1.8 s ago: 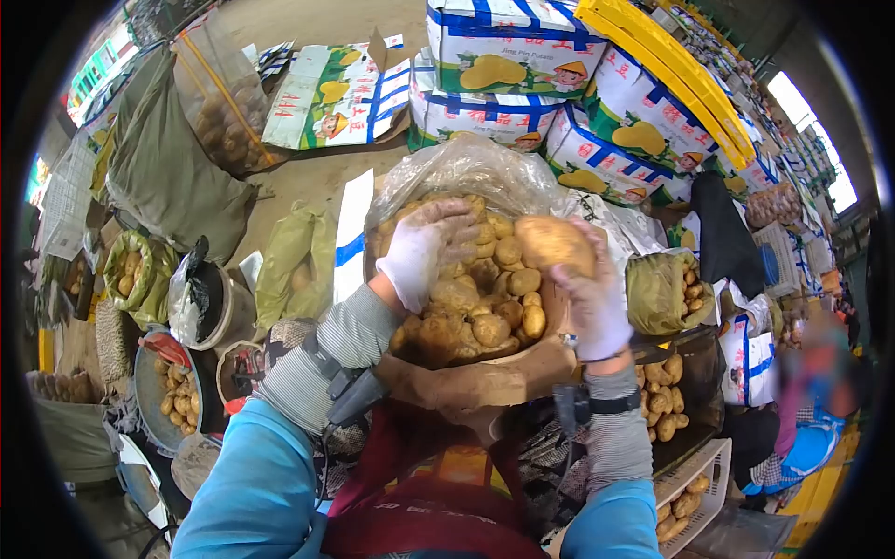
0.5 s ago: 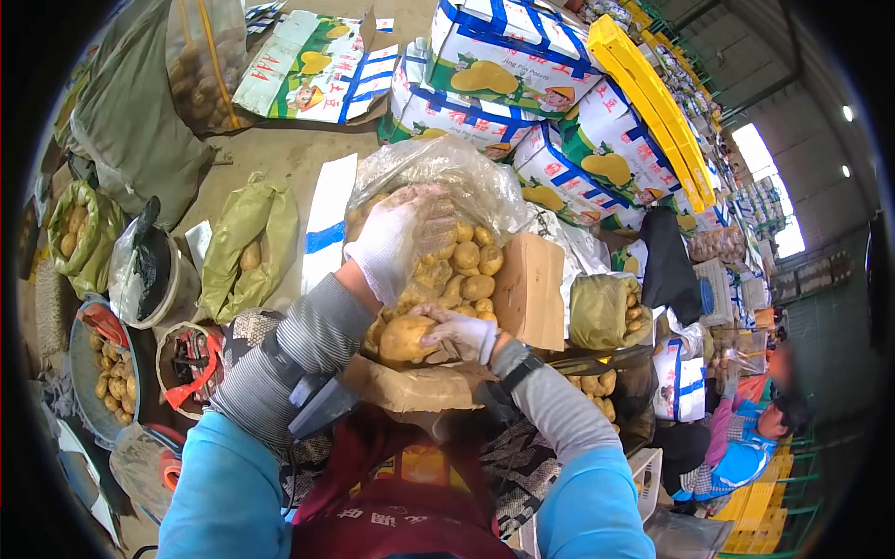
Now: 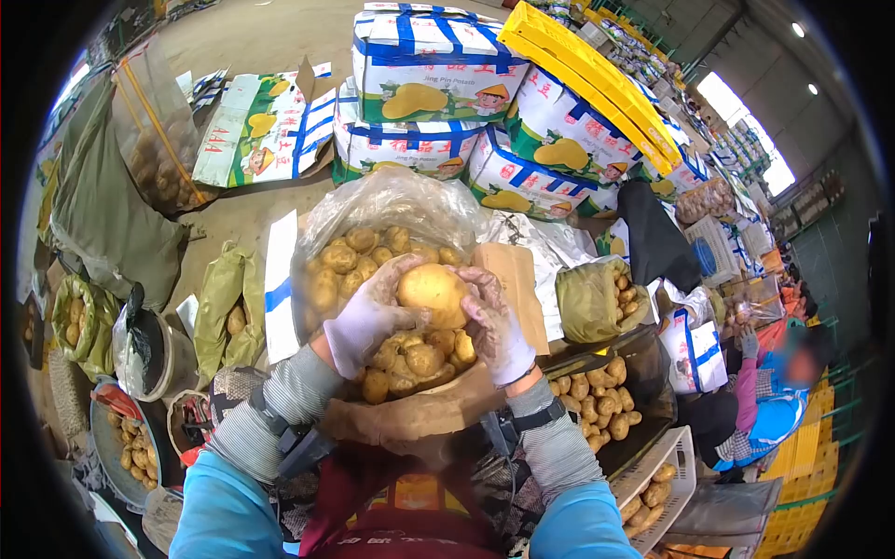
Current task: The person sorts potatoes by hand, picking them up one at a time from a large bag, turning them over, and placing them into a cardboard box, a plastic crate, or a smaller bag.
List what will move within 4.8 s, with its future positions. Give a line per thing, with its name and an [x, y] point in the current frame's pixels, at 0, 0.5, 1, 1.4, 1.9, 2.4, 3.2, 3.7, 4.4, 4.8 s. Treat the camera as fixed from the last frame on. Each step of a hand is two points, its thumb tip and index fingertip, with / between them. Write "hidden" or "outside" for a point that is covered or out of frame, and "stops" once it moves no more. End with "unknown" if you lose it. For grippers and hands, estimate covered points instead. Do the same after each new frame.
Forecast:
round yellow potato: [434, 295] [458, 297] [460, 297] [599, 312] hidden hidden hidden hidden hidden hidden
muddy brown potato: hidden hidden hidden [422, 361] [422, 361] [411, 335] [648, 362] hidden hidden hidden
left hand: [429, 315]/[428, 261] [436, 329]/[433, 276] [429, 319]/[433, 267] [378, 257]/[386, 246] [361, 249]/[376, 244] [355, 242]/[366, 238] [415, 300]/[433, 274] [413, 342]/[427, 315] [370, 278]/[369, 250] [343, 239]/[346, 223]
right hand: [464, 305]/[462, 270] [460, 322]/[459, 271] [439, 328]/[476, 268] [619, 308]/[605, 298] [502, 329]/[500, 302] [406, 318]/[412, 314] [666, 355]/[646, 334] unknown

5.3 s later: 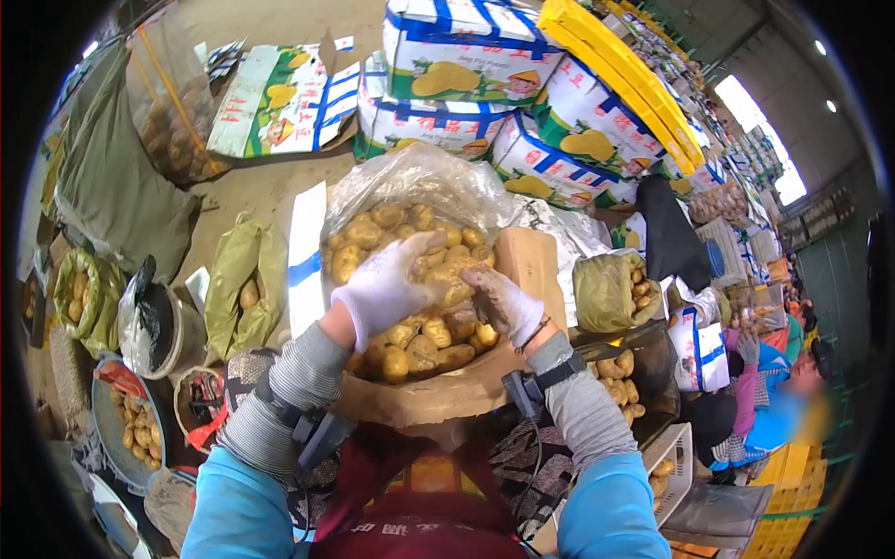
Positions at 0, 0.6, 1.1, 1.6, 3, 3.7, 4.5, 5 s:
oblong brown potato: [450, 281] [484, 290] [475, 293] [452, 248] [446, 301] [637, 324] hidden hidden
left hand: [442, 286]/[437, 234] [471, 307]/[478, 275] [467, 332]/[473, 270] [450, 269]/[453, 245] [440, 270]/[448, 260] [412, 257]/[424, 249] [349, 223]/[353, 203] [401, 250]/[406, 231]
right hand: [469, 273]/[455, 264] [516, 261]/[489, 260] [509, 264]/[495, 251] [506, 277]/[528, 242] [450, 327]/[460, 283] [634, 341]/[650, 309] [353, 334]/[346, 322] [472, 302]/[468, 245]

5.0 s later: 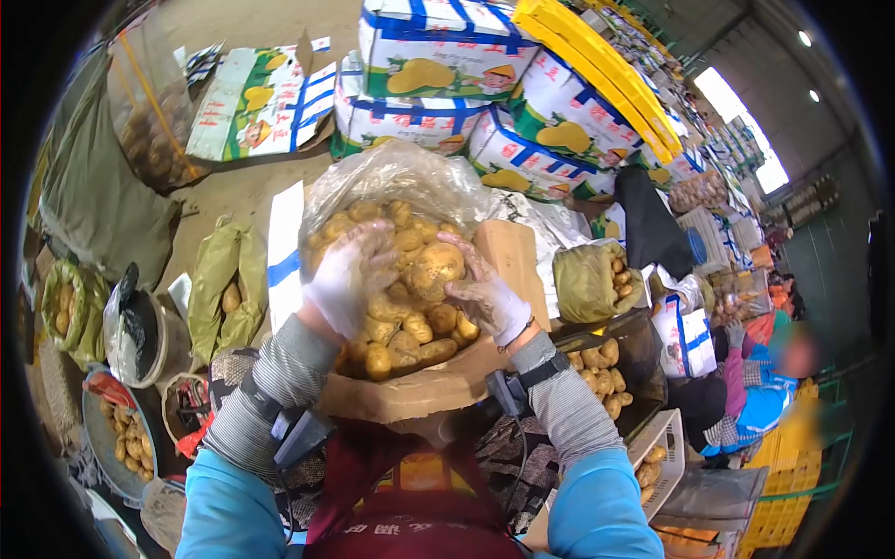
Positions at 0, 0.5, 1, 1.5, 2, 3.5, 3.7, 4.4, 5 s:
dirt-speckled oval potato: [436, 268] [460, 258] [438, 258] [432, 254] [429, 244] hidden hidden hidden hidden
left hand: [376, 244]/[381, 225] [452, 284]/[445, 241] [455, 284]/[427, 238] [457, 281]/[426, 231] [430, 256]/[426, 228] [401, 262]/[398, 231] [379, 242]/[377, 222] [348, 208]/[353, 195] [411, 277]/[415, 241]
right hand: [448, 292]/[442, 237] [471, 269]/[473, 235] [435, 294]/[465, 244] [503, 251]/[461, 228] [485, 262]/[479, 251] [619, 374]/[635, 357] [621, 341]/[631, 335] [372, 361]/[359, 321] [409, 270]/[404, 269]

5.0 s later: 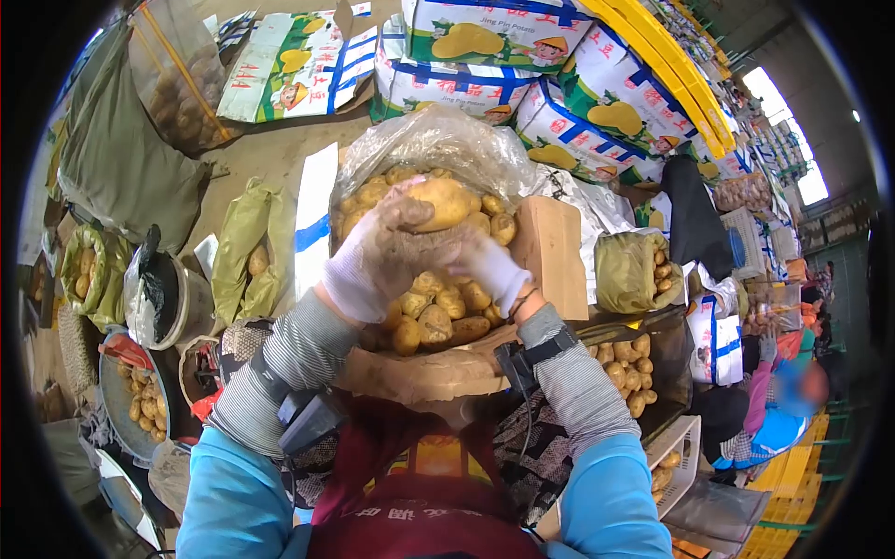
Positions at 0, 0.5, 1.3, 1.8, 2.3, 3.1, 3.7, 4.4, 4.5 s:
oval yellow potato: [438, 204] [407, 198] [477, 289] [471, 276] [565, 255] hidden hidden hidden hidden
smooth yellow potato: hidden hidden [507, 246] [521, 238] [606, 231] hidden hidden hidden hidden
small round yellow potato: hidden hidden hidden hidden hidden [425, 321] [418, 309] [491, 271] [494, 269]
left hand: [450, 254]/[459, 214] [429, 223]/[402, 163] [494, 256]/[500, 228] [470, 263]/[494, 210] [428, 169]/[505, 196] [328, 120]/[408, 117] [325, 124]/[392, 121] [483, 244]/[490, 246] [479, 242]/[488, 248]
right hand: [447, 243]/[442, 242] [385, 309]/[384, 289] [507, 270]/[512, 215] [500, 269]/[528, 201] [645, 227]/[586, 219] [437, 335]/[412, 307] [422, 324]/[410, 299] [518, 250]/[482, 288] [524, 245]/[488, 275]

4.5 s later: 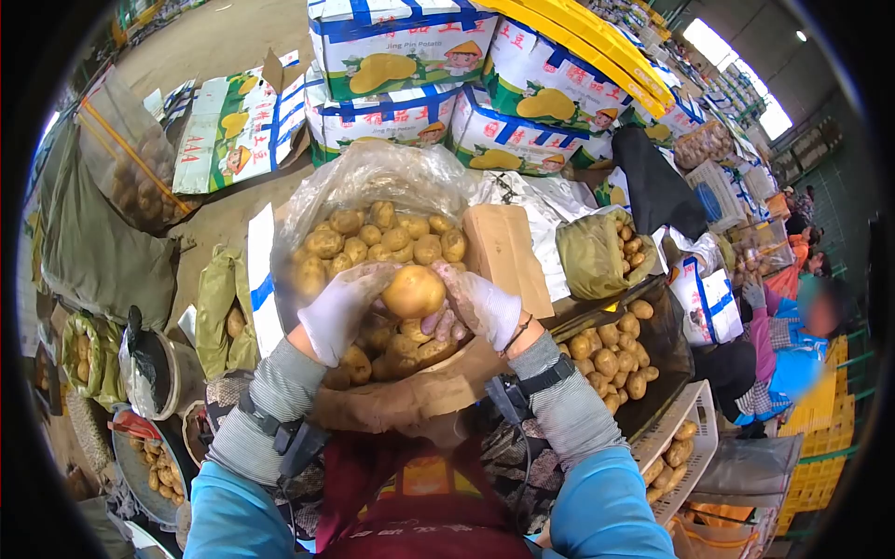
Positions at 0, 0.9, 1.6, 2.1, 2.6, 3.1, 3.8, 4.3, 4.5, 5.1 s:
small round yellow potato: [414, 292] [426, 274] hidden hidden hidden hidden hidden hidden hidden hidden
large oblong potato: hidden hidden hidden hidden [384, 295] [418, 277] [406, 283] [402, 269] [410, 285] [405, 282]
left hand: [387, 271]/[404, 274] [387, 276]/[411, 276] [230, 217]/[269, 207] [220, 220]/[253, 200] [304, 227]/[325, 220] [406, 300]/[405, 249] [375, 259]/[400, 264] [404, 269]/[389, 251] [413, 281]/[399, 264] [369, 256]/[411, 277]
right hand: [438, 263]/[417, 298] [412, 283]/[422, 253] [449, 312]/[438, 281] [333, 324]/[325, 311] [395, 298]/[397, 272] [448, 261]/[434, 268] [393, 297]/[428, 255] [439, 239]/[434, 230] [454, 238]/[437, 241] [451, 226]/[437, 229]

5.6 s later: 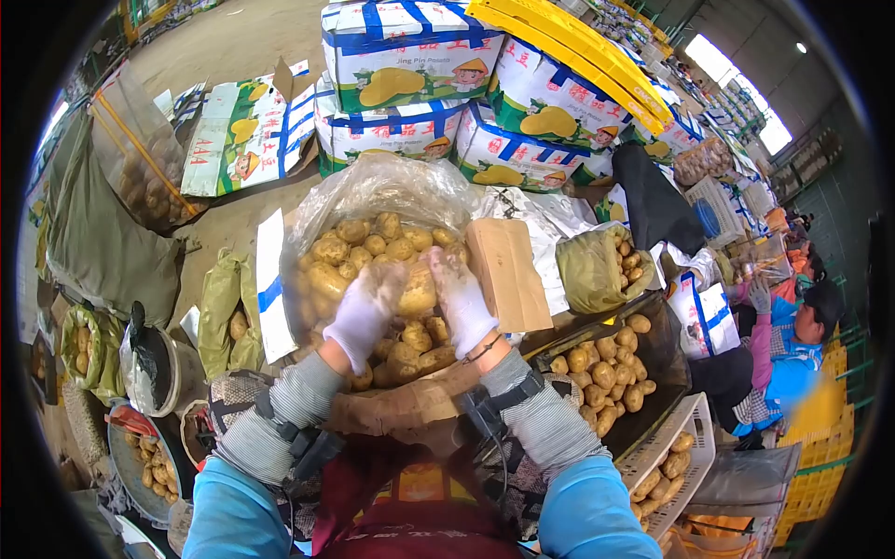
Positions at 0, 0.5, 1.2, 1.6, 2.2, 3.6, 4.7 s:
large oblong potato: [413, 288] [414, 285] [622, 362] hidden hidden hidden hidden
long yellow potato: hidden hidden hidden [301, 280] [335, 266] [421, 279] hidden
left hand: [386, 279]/[384, 261] [388, 265]/[386, 244] [296, 229]/[312, 224] [241, 218]/[261, 209] [262, 215]/[283, 212] [407, 307]/[412, 261] [239, 208]/[280, 199]
right hand: [424, 264]/[428, 250] [436, 268]/[414, 264] [626, 354]/[629, 340] [406, 285]/[409, 247] [367, 259]/[355, 260] [446, 278]/[436, 253] [601, 311]/[597, 289]

